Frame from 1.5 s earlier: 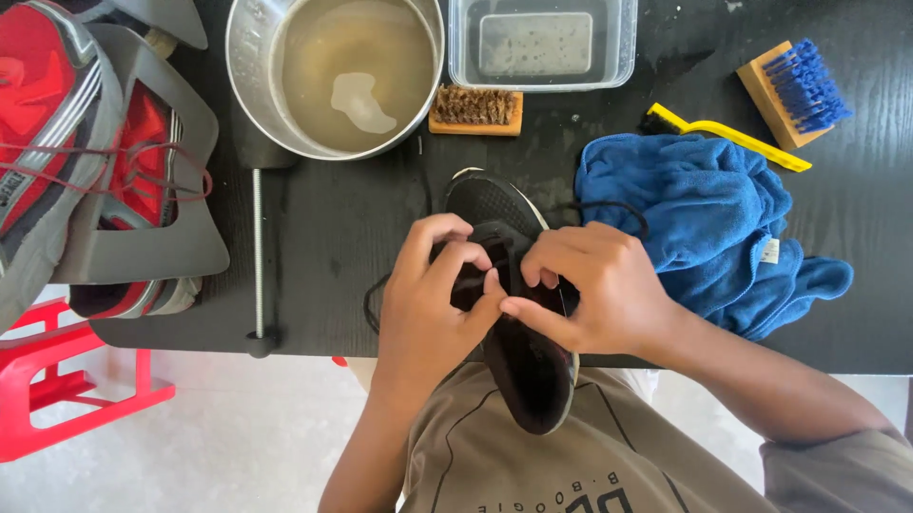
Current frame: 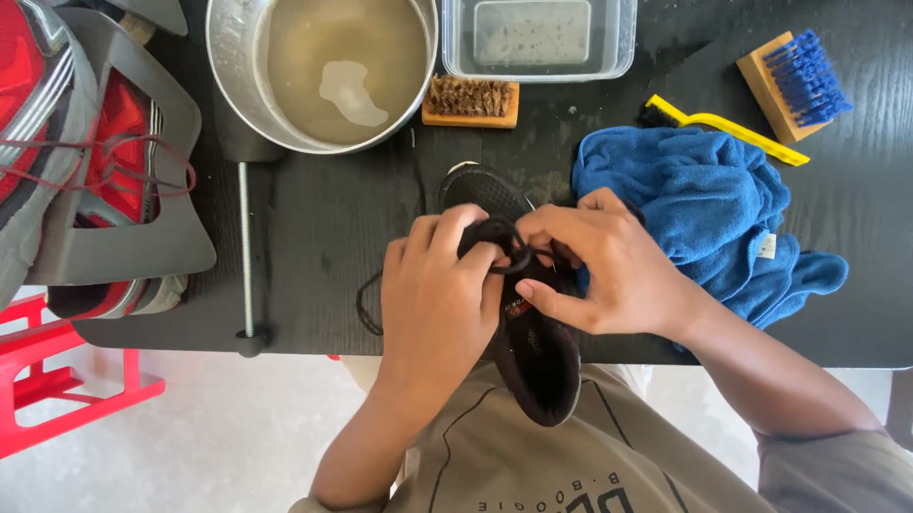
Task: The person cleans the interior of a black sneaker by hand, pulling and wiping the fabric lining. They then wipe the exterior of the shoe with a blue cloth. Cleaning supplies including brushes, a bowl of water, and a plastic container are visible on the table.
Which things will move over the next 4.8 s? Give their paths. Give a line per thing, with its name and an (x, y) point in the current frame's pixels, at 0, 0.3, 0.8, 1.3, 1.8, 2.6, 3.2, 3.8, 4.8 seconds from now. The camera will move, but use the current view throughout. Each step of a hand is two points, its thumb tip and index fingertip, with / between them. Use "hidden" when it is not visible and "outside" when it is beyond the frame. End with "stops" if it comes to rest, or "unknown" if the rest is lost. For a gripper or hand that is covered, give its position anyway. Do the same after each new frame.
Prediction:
black sneaker: (519, 302) (518, 297) (514, 289) (525, 287) (528, 283) (492, 289) (490, 286) (494, 291) (485, 305)
black shoelace: (506, 259) (490, 265) (458, 236) (485, 227) (507, 227) (471, 252) (427, 247) (467, 255) (472, 273)
left hand: (486, 267)/(491, 265) (476, 266)/(488, 266) (464, 258)/(448, 251) (488, 235)/(493, 243) (525, 251)/(511, 234) (469, 261)/(470, 257) (403, 248)/(412, 248) (469, 251)/(469, 238) (454, 256)/(461, 267)
right hand: (521, 286)/(521, 249) (527, 276)/(505, 252) (523, 281)/(518, 248) (525, 283)/(527, 242) (530, 280)/(532, 240) (504, 305)/(481, 247) (502, 295)/(469, 242) (511, 253)/(502, 245) (503, 298)/(490, 255)

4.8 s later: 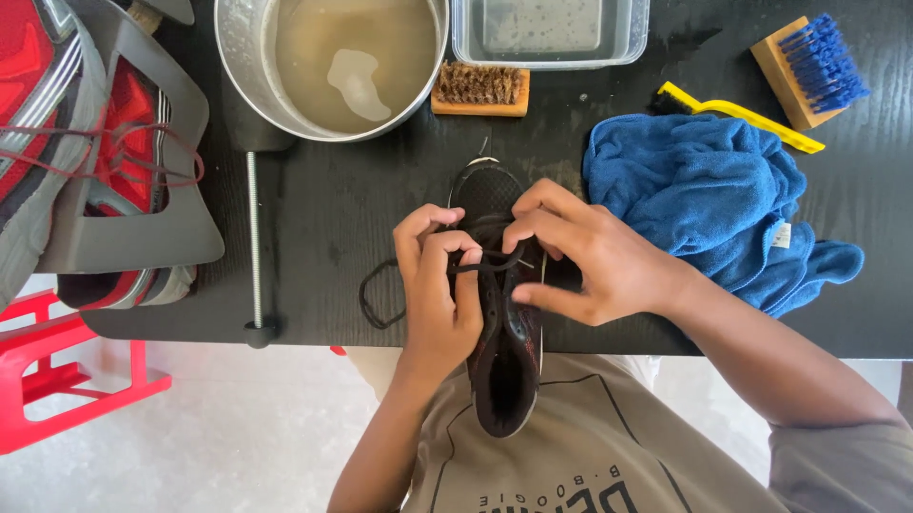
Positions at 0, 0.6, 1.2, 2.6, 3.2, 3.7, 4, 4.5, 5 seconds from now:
black sneaker: (499, 296) (499, 300) (493, 298) (485, 306) (488, 310) (488, 310) (494, 316) (490, 320) (485, 317)
black shoelace: (485, 265) (470, 261) (542, 184) (504, 217) (515, 251) (559, 232) (521, 179) (533, 241) (505, 197)
left hand: (466, 248)/(474, 260) (415, 247)/(426, 258) (423, 256)/(394, 228) (477, 304)/(456, 260) (493, 326)/(491, 277) (472, 322)/(470, 289) (492, 321)/(471, 278) (494, 315)/(474, 274) (497, 328)/(470, 262)
right hand: (516, 290)/(502, 247) (538, 261)/(516, 253) (618, 173)/(606, 177) (501, 255)/(492, 231) (525, 240)/(513, 262) (645, 159)/(655, 203) (500, 285)/(500, 261) (583, 186)/(577, 235) (486, 276)/(488, 266)

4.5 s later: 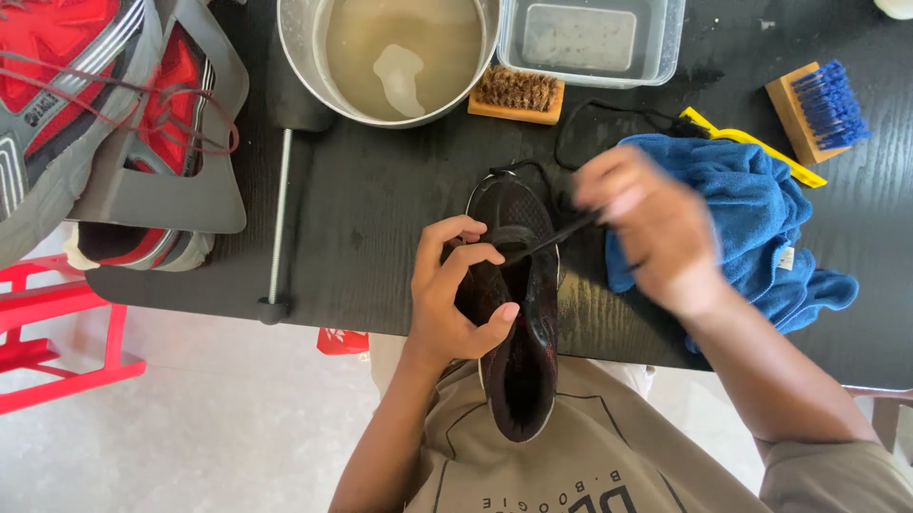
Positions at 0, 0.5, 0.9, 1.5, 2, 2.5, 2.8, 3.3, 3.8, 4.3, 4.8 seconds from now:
black shoelace: (564, 231) (536, 190) (554, 228) (553, 155) (568, 251) (570, 163) (570, 167) (571, 200) (572, 167) (586, 172) (604, 224)
left hand: (519, 299)/(500, 261) (523, 310)/(497, 248) (539, 318)/(507, 256) (542, 321)/(512, 250) (543, 323)/(505, 259) (536, 320)/(509, 254) (543, 322)/(510, 263) (479, 282)/(495, 282) (470, 254)/(490, 243) (525, 315)/(510, 254) (511, 304)/(488, 308)
right hand: (617, 182)/(607, 228) (510, 264)/(513, 255) (577, 209)/(575, 224) (524, 255)/(521, 255) (604, 230)/(597, 267) (528, 277)/(525, 257) (528, 254)/(520, 260) (597, 178)/(588, 206) (551, 276)/(525, 273) (550, 256)/(553, 256) (651, 205)/(665, 218)

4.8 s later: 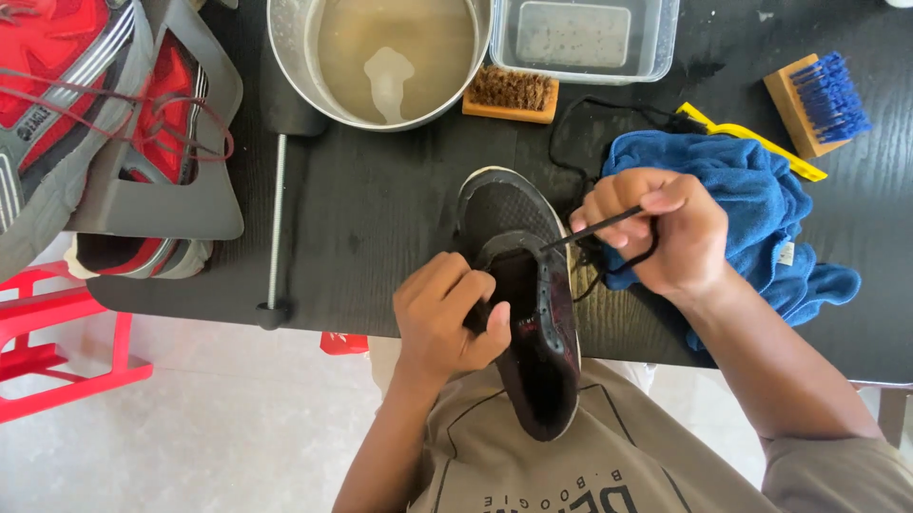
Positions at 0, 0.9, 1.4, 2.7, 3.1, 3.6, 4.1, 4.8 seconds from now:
black sneaker: (522, 299) (517, 284) (523, 284) (550, 279) (569, 272) (609, 242) (602, 237) (597, 225)
black shoelace: (599, 225) (567, 210) (571, 207) (652, 104) (652, 104) (652, 104) (652, 104) (609, 115)
left hand: (508, 307)/(485, 310) (477, 260)/(494, 224) (513, 290)/(499, 199) (555, 338)/(529, 220) (577, 313)/(513, 227) (589, 287)/(575, 150) (575, 282)/(583, 152) (536, 127)/(565, 148)
right hand: (647, 206)/(662, 218) (560, 208)/(552, 212) (565, 218)/(546, 182) (553, 198)/(531, 188) (557, 193)/(551, 201) (581, 157)/(580, 164) (593, 158)/(598, 165) (583, 132)/(600, 165)

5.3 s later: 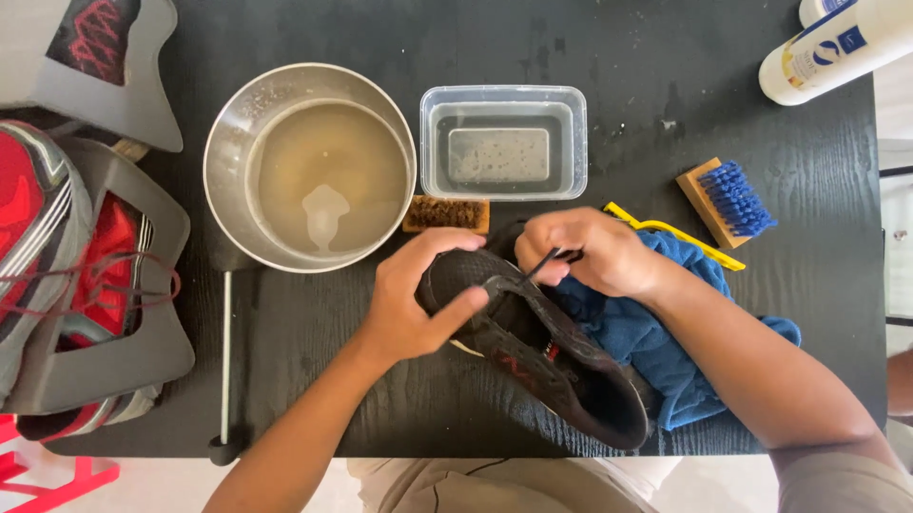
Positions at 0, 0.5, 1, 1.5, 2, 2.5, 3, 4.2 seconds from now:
black sneaker: (531, 342) (527, 356) (527, 353) (524, 353) (524, 357) (524, 358) (524, 360) (517, 356)
black shoelace: (542, 259) (523, 268) (506, 272) (546, 238) (539, 259) (541, 226) (540, 243) (524, 240)
left hand: (490, 292)/(479, 246) (464, 278)/(477, 262) (466, 273)/(476, 261) (462, 279)/(474, 263) (458, 283)/(471, 270) stops
right hand: (553, 240)/(567, 266) (515, 291)/(490, 271) (508, 285)/(508, 293) (578, 192)/(674, 159) (575, 242)/(552, 248) (503, 301)/(497, 292) (580, 202)/(573, 233) (533, 251)/(528, 263)

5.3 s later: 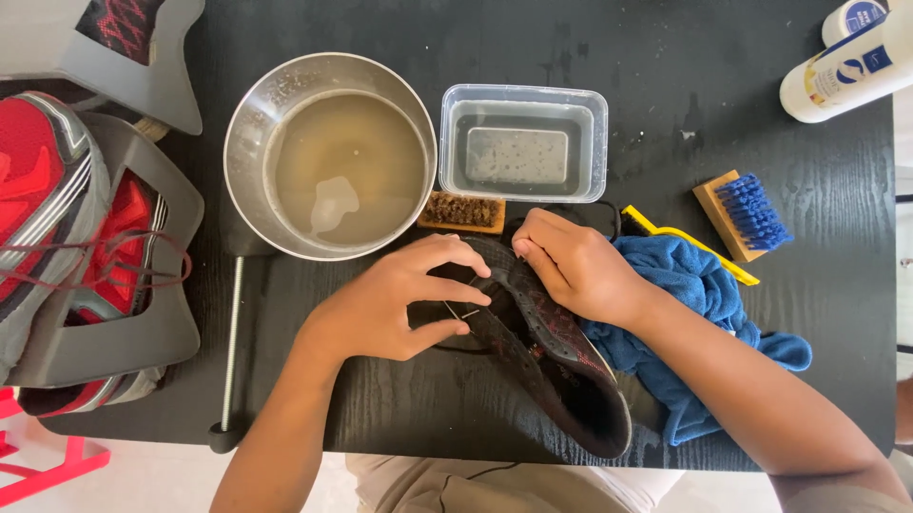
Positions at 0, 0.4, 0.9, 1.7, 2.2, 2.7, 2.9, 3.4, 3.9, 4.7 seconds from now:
black sneaker: (534, 342) (535, 342) (531, 341) (533, 340) (532, 341) (531, 346) (522, 345) (503, 318) (504, 308) (511, 320)
black shoelace: (535, 231) (537, 230) (530, 250) (545, 238) (538, 240) (531, 227) (542, 248) (693, 336) (581, 340) (590, 403)
blue cloth: (673, 325) (673, 325) (673, 325) (673, 325) (673, 325) (673, 325) (673, 325) (684, 343) (690, 329) (690, 329)
left hand: (466, 319)/(490, 305) (465, 316)/(491, 307) (471, 310)/(482, 311) (493, 290)/(502, 279) (496, 282)/(505, 287) (531, 392)/(480, 344) (535, 382)/(471, 354) (520, 354)/(446, 339) (514, 328)/(455, 333) (502, 337)/(440, 336)
right hand: (522, 235)/(531, 262) (521, 236)/(533, 264) (533, 227)/(534, 259) (574, 201)/(552, 227) (561, 216)/(567, 259) (560, 291)/(536, 250) (562, 269)/(570, 265) (737, 293)/(736, 277) (511, 382)/(497, 355) (586, 429)/(654, 460)

